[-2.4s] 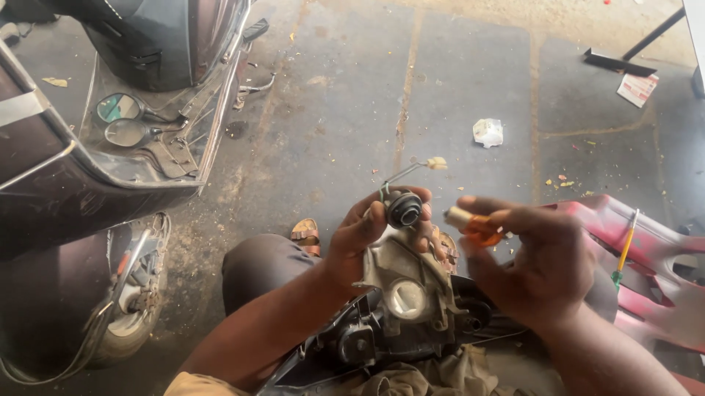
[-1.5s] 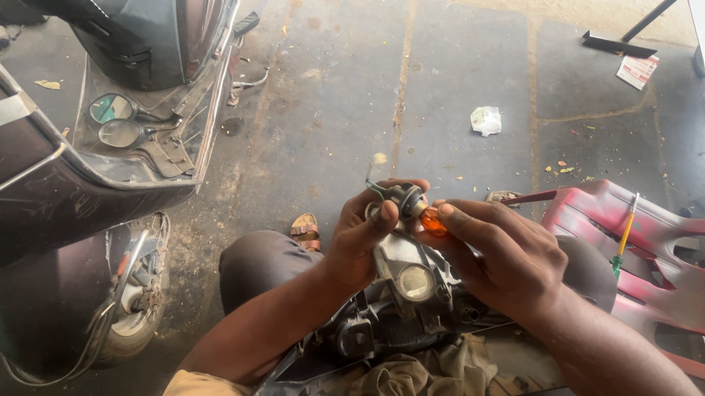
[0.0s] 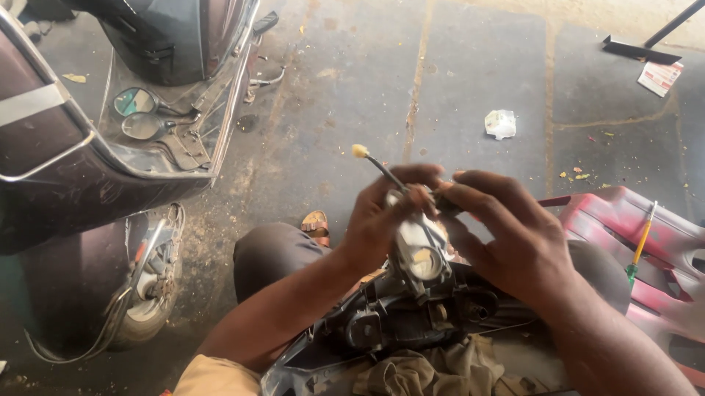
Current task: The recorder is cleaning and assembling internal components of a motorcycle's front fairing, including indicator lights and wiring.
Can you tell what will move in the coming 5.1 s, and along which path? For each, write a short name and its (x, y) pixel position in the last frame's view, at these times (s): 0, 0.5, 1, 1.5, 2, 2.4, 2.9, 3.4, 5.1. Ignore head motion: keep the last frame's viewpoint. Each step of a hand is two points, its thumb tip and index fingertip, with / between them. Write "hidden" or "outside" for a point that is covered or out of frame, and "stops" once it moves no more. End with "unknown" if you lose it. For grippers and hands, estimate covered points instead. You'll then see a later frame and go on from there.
amber indicator bulb: hidden (469, 207) (419, 259) (459, 272) (469, 280) (527, 271) (456, 257) (410, 259) (539, 297)
black bulb socket with wire and connector: (427, 198) (497, 203) (447, 259) (490, 260) (495, 268) (516, 252) (489, 260) (429, 262) (579, 283)
silver indicator light housing: (419, 251) (405, 237) (406, 240) (397, 240) (400, 242) (399, 243) (393, 242) (400, 234) (402, 250)
left hand: (416, 193)/(434, 176) (370, 174)/(415, 166) (364, 182)/(423, 178) (339, 196)/(406, 185) (345, 204)/(410, 189) (347, 203)/(413, 194) (341, 206)/(410, 191) (351, 209)/(414, 195) (330, 174)/(392, 214)
right hand: (448, 222)/(449, 184) (482, 228)/(491, 188) (450, 279)/(459, 246) (507, 281)/(503, 240) (513, 280)/(517, 261) (521, 261)/(524, 237) (503, 277)/(510, 249) (431, 279)/(445, 252) (600, 295)/(589, 248)

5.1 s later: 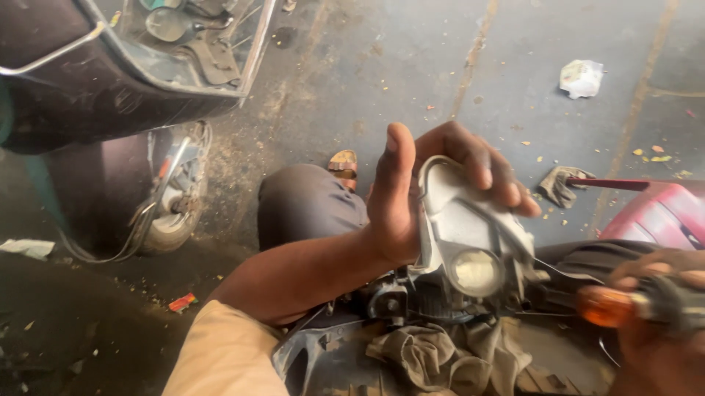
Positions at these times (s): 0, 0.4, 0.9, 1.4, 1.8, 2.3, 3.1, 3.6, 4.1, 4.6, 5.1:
amber indicator bulb: (605, 306) (500, 295) hidden hidden hidden hidden hidden hidden hidden hidden hidden
black bulb socket with wire and connector: (666, 303) (552, 316) (498, 290) (496, 275) (500, 269) (504, 264) (503, 268) (526, 259) (536, 252) (537, 256) (704, 301)
silver indicator light housing: (471, 236) (482, 245) (465, 280) (483, 245) (490, 239) (502, 237) (514, 242) (525, 219) (519, 208) (519, 215) (652, 264)
left hand: (394, 124)/(467, 189) (443, 163)/(487, 208) (476, 221)/(499, 229) (484, 178)/(487, 212) (491, 167)/(503, 201) (490, 180)/(509, 206) (481, 206)/(511, 206) (534, 237)/(550, 161) (541, 227)/(545, 162) (547, 236)/(549, 174) (524, 233)/(509, 202)
right hand: (692, 323)/(696, 265) (572, 346)/(601, 309) (493, 286)/(508, 277) (491, 281)/(498, 269) (489, 284)/(499, 268) (493, 281)/(511, 254) (489, 279)/(522, 256) (513, 267)/(541, 247) (526, 268)/(557, 241) (523, 267)/(554, 242) (668, 312)/(670, 280)

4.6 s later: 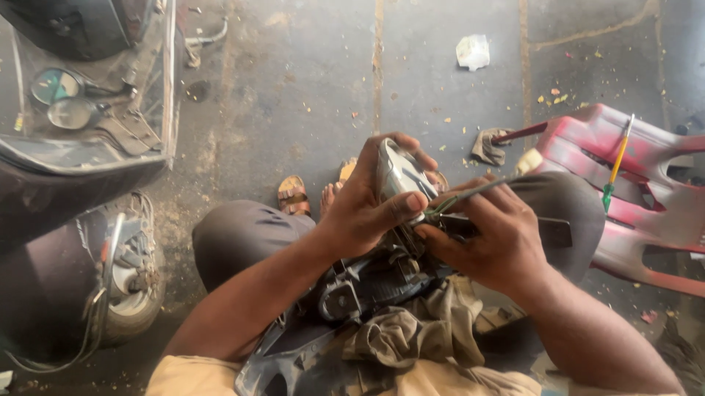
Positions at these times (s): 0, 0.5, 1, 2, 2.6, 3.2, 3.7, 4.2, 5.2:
black bulb socket with wire and connector: (432, 216) (572, 210) (547, 272) (553, 264) (554, 266) (524, 257) (489, 247) (458, 265) hidden
silver indicator light housing: (401, 185) (528, 191) (532, 241) (530, 243) (511, 263) (509, 231) (478, 232) (453, 251) (492, 255)
black plastic front fairing: (377, 286) (377, 286) (398, 270) (466, 276) (466, 276) (466, 276) (466, 276) (407, 221) (495, 272)
khaki cleaning rag: (410, 330) (410, 330) (410, 330) (401, 346) (326, 283) stops
left hand: (416, 197)/(413, 141) (416, 199)/(414, 175) (425, 237)/(426, 199) (388, 356)/(401, 338) (488, 232)/(489, 211) (480, 278)/(491, 211) (455, 262)/(463, 212) (428, 277)/(438, 232) (471, 250)/(493, 228)
right hand: (425, 229)/(440, 198) (545, 229)/(549, 200) (535, 265)/(565, 266) (552, 267)/(564, 265) (545, 285)/(552, 258) (529, 268)/(545, 234) (542, 240)/(545, 231) (448, 140)/(448, 100) (545, 171)/(527, 159)

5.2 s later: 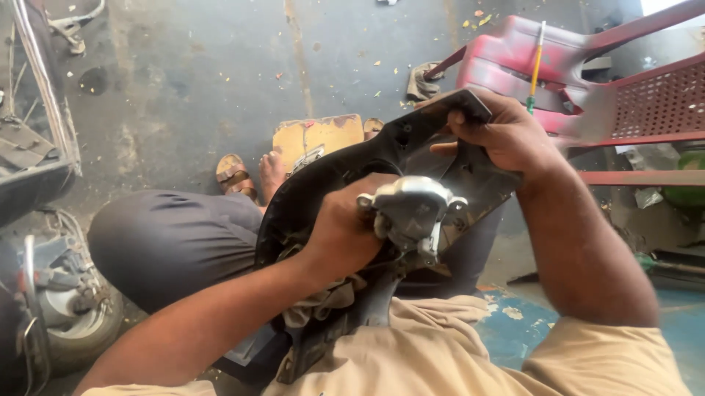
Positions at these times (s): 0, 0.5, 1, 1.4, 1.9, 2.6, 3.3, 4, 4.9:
black bulb socket with wire and connector: hidden hidden (430, 212) (416, 214) (399, 214) (397, 215) (408, 224) (419, 233) (326, 325)
silver indicator light housing: (412, 215) (458, 206) (451, 198) (434, 205) (421, 206) (414, 206) (424, 216) (434, 227) (335, 285)
black plastic front fairing: (380, 242) (411, 241) (390, 243) (330, 252) (324, 241) (321, 239) (318, 248) (329, 263) (303, 291)
khaki cleaning rag: (322, 299) (322, 299) (322, 299) (322, 299) (322, 299) (322, 299) (322, 299) (454, 329) (438, 300)
left hand: (393, 214)/(406, 187) (393, 192)/(423, 156) (296, 254)/(299, 202) (265, 184)/(278, 166) (263, 201)/(276, 177) (271, 196)/(281, 171) (255, 210)/(282, 170) (260, 206)/(297, 170) (279, 187)/(309, 157)
right hand: (453, 115)/(436, 106) (469, 155)/(455, 132) (494, 151)/(471, 127) (473, 166)/(468, 145) (430, 186)/(443, 175) (431, 190)/(431, 181) (356, 265)/(334, 254) (504, 311)/(482, 291) (325, 325)/(293, 325)

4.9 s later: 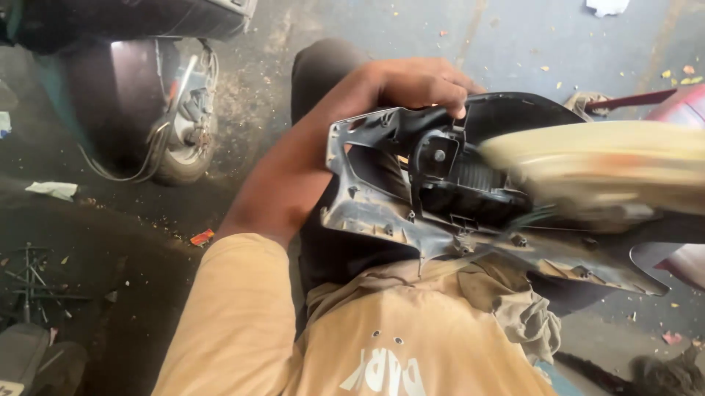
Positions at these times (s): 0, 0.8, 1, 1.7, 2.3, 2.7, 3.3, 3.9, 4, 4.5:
black bulb socket with wire and connector: (545, 209) (390, 199) (397, 201) (520, 144) (389, 178) hidden hidden (572, 232) (590, 229) (695, 210)
silver indicator light housing: (595, 171) (368, 178) (372, 173) (477, 134) (373, 160) hidden hidden (554, 213) (541, 207) (688, 206)
black plastic front fairing: (479, 192) (484, 202) (476, 209) (478, 199) (501, 180) (466, 174) (461, 176) (466, 171) stops
left hand: (453, 111)/(484, 102) (443, 108)/(473, 105) (446, 106)/(471, 102) (453, 105)/(475, 98) (448, 99)/(477, 89) (436, 103)/(465, 87) (433, 107)/(462, 90) (439, 102)/(473, 84) (438, 100)/(475, 84) (434, 98)/(473, 79)
right hand: (535, 213)/(511, 195) (373, 170)/(336, 160) (393, 159)/(381, 140) (491, 179)/(502, 133) (426, 190)/(435, 174) unknown

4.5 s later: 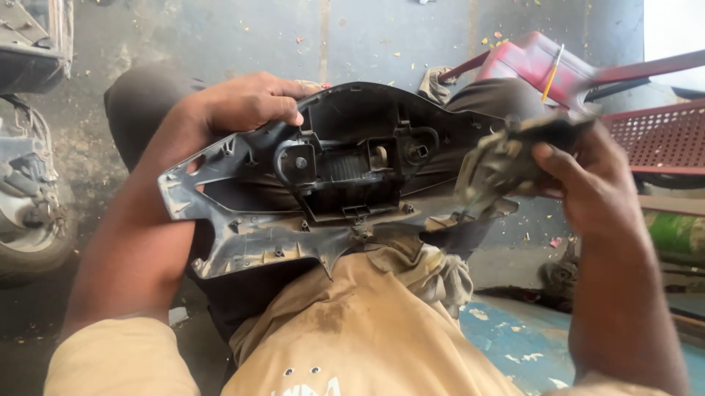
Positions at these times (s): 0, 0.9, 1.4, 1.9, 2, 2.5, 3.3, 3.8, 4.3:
black bulb socket with wire and connector: (518, 165) (436, 199) (436, 211) (436, 178) (435, 177) (432, 186) (423, 177) (424, 181) (419, 175)
silver indicator light housing: (512, 163) (430, 192) (464, 184) (452, 172) (454, 172) (453, 178) (448, 173) (446, 175) (443, 170)
black plastic front fairing: (344, 178) (346, 176) (345, 175) (345, 176) (343, 177) (343, 173) (359, 151) (355, 160) (347, 157)
left hand: (293, 120)/(326, 94) (293, 115)/(322, 97) (292, 117)/(318, 98) (287, 114)/(317, 97) (286, 116)/(317, 98) (174, 165)/(159, 127) (197, 316)/(205, 305) (170, 304)/(238, 280) (215, 322)/(207, 299)
right hand: (529, 162)/(531, 127) (434, 211)/(464, 159) (452, 212)/(479, 162) (465, 183)/(480, 146) (514, 147)/(530, 133) (504, 134)/(500, 134) (517, 135)/(519, 134) (521, 143)/(517, 140) (512, 139)/(509, 136)

